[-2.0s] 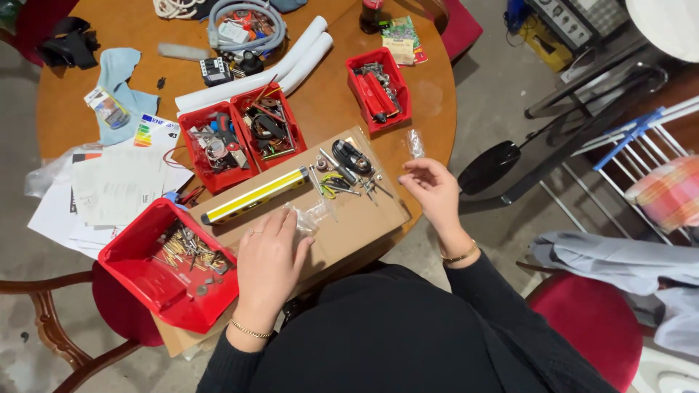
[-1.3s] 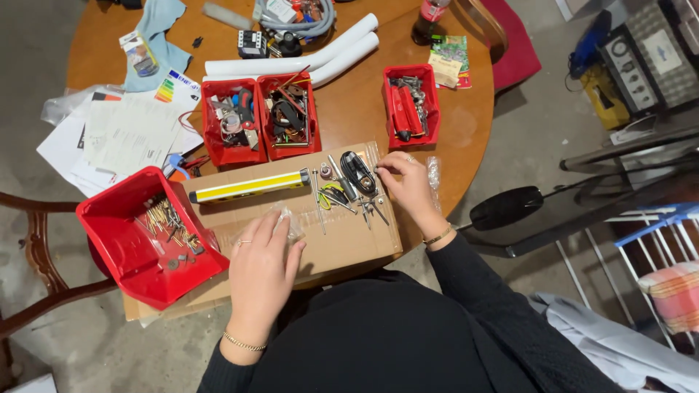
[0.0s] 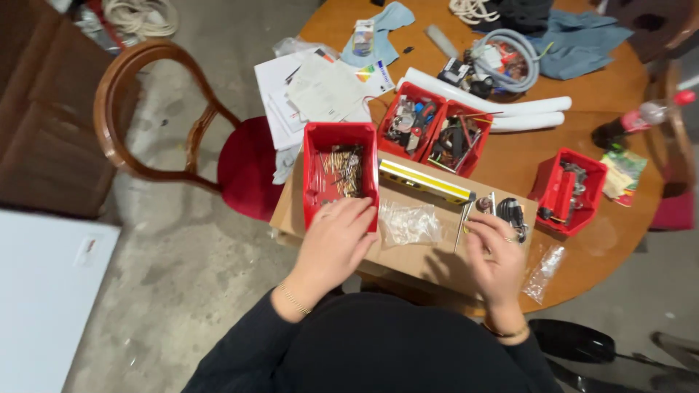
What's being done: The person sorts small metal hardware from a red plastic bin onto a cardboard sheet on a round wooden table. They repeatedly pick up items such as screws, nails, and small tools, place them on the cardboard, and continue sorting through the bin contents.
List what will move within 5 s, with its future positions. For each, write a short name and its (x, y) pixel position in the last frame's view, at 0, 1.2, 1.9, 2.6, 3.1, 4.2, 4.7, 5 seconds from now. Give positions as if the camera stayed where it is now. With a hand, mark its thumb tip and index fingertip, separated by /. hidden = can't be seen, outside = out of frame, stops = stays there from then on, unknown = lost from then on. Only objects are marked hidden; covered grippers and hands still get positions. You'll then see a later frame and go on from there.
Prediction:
thin metal screw: hidden hidden (337, 169) (458, 217) (536, 256) (513, 217) hidden hidden
left hand: (373, 238)/(374, 209) (304, 195)/(308, 148) (305, 197)/(309, 150) (347, 188)/(340, 152) (415, 224)/(415, 193) (411, 236)/(404, 209) (319, 208)/(309, 181) (293, 205)/(285, 170)
right hand: (466, 231)/(463, 221) (340, 163)/(340, 163) (339, 177)/(338, 170) (458, 222)/(464, 220) (537, 260)/(541, 255) (513, 220)/(516, 216) (423, 212)/(422, 206) (331, 197)/(328, 188)

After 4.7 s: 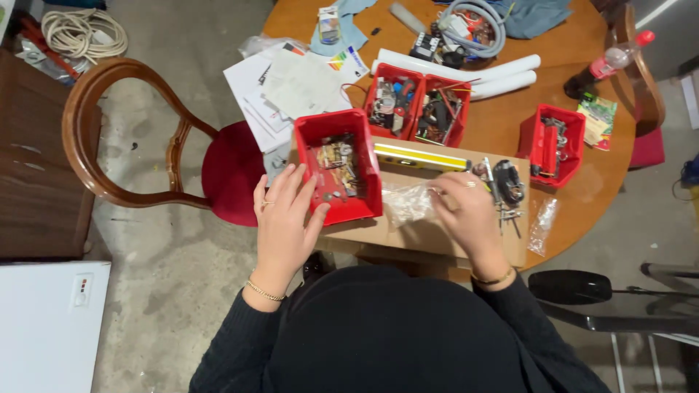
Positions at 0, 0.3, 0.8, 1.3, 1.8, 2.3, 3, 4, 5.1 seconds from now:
thin metal nail: hidden hidden hidden (329, 157) (466, 192) (532, 190) (521, 190) (520, 187) hidden
left hand: (331, 205)/(317, 180) (304, 207)/(290, 173) (305, 205)/(302, 169) (298, 196)/(298, 170) (332, 176)/(332, 158) (397, 193)/(394, 176) (404, 206)/(401, 190) (364, 202)/(363, 186) (248, 189)/(247, 169)
right hand: (429, 192)/(428, 187) (337, 193)/(333, 185) (332, 160)/(328, 151) (330, 170)/(327, 164) (471, 192)/(474, 190) (536, 190)/(535, 189) (528, 194)/(523, 193) (523, 189)/(523, 184) (339, 161)/(339, 153)

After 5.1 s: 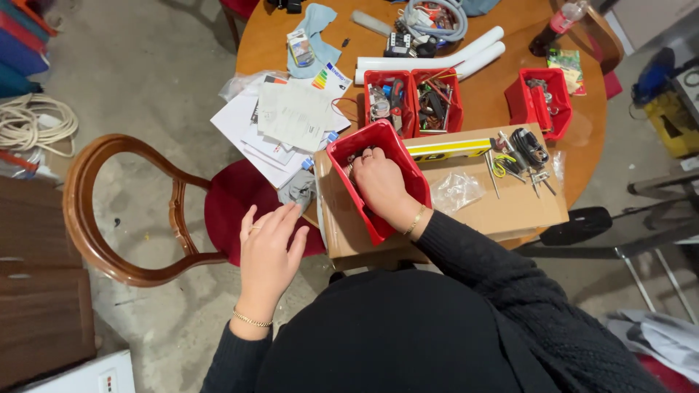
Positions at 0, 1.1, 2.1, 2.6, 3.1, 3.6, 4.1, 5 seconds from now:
small metal nut: (354, 163) (506, 193) (537, 155) (537, 154) (542, 154) hidden hidden hidden
round metal fitting: hidden hidden (405, 171) (405, 171) (405, 171) (383, 173) (364, 175) (402, 190)
left hand: (308, 226)/(301, 207) (423, 195)/(424, 177) (491, 194)/(492, 173) (483, 198)/(482, 179) (472, 200)/(472, 180) (409, 215)/(406, 195) (344, 231)/(337, 208) (352, 212)/(353, 193)
right hand: (366, 173)/(365, 166) (509, 195)/(502, 184) (542, 158)/(539, 155) (541, 158)/(539, 154) (543, 157)/(544, 155) (510, 174)/(512, 168) (369, 188)/(364, 182) (405, 204)/(403, 191)

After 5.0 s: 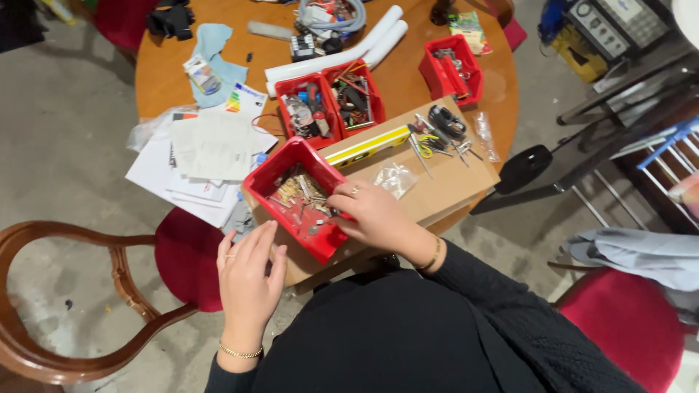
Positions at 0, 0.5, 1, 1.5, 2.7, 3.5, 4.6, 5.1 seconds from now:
round metal fitting: (331, 205) (426, 129) (417, 123) (419, 128) (419, 127) (424, 128) hidden hidden
left hand: (282, 247)/(277, 227) (340, 214)/(338, 198) (359, 208)/(353, 190) (369, 205)/(362, 188) (369, 202)/(363, 186) (373, 218)/(367, 200) (311, 244)/(285, 220) (314, 244)/(278, 213)
right hand: (337, 218)/(331, 206) (432, 136)/(426, 129) (421, 129)/(414, 117) (424, 132)/(417, 124) (424, 134)/(416, 124) (434, 136)/(432, 128) (331, 230)/(320, 222) (303, 210)/(300, 205)

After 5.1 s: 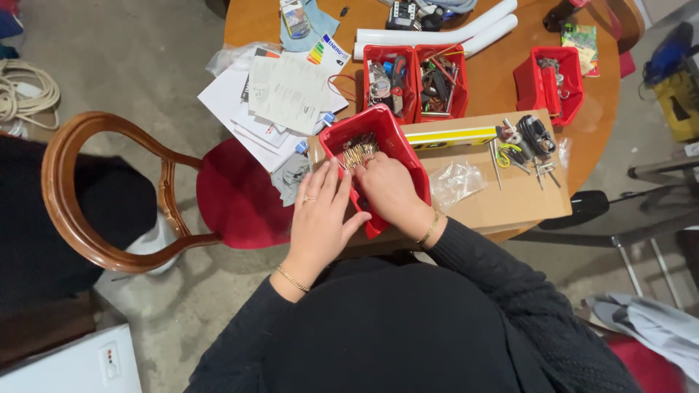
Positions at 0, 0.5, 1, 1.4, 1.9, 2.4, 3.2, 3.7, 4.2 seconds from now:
short silver bolt: (359, 167) (397, 191) (519, 186) (588, 166) (545, 148) hidden hidden hidden hidden
small metal washer: hidden hidden hidden hidden (370, 204) (370, 204) (370, 204) (366, 195) (422, 206)
left hand: (373, 215)/(349, 173) (371, 216)/(349, 175) (404, 205)/(388, 174) (465, 205)/(458, 180) (481, 216)/(471, 196) (458, 221)/(451, 200) (333, 245)/(321, 225) (309, 237)/(300, 216) (341, 218)/(338, 194)
right hand: (365, 178)/(362, 173) (401, 196)/(401, 192) (520, 188)/(521, 183) (592, 168)/(595, 164) (546, 150)/(545, 147) (538, 147)/(537, 149) (387, 207)/(380, 203) (380, 197)/(373, 191) (424, 207)/(420, 206)

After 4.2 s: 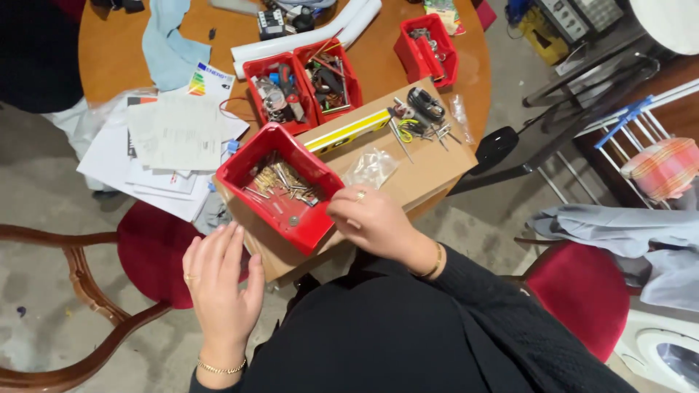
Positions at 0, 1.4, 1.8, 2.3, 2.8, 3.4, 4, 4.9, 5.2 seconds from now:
small metal washer: (331, 211) (434, 100) (436, 139) (438, 173) (438, 146) (437, 102) hidden hidden hidden
left hand: (254, 253)/(242, 230) (412, 187)/(405, 171) (425, 171)/(419, 155) (441, 153)/(441, 135) (443, 158)/(445, 137) (425, 187)/(423, 169) (562, 230)/(589, 233) (315, 259)/(302, 236) (307, 250)/(262, 213)
right hand: (333, 211)/(329, 211) (437, 100)/(434, 100) (470, 84)/(468, 81) (442, 174)/(441, 174) (434, 171)/(437, 173) (431, 105)/(438, 105) (407, 147)/(411, 143) (293, 221)/(290, 220) (293, 214)/(279, 205)

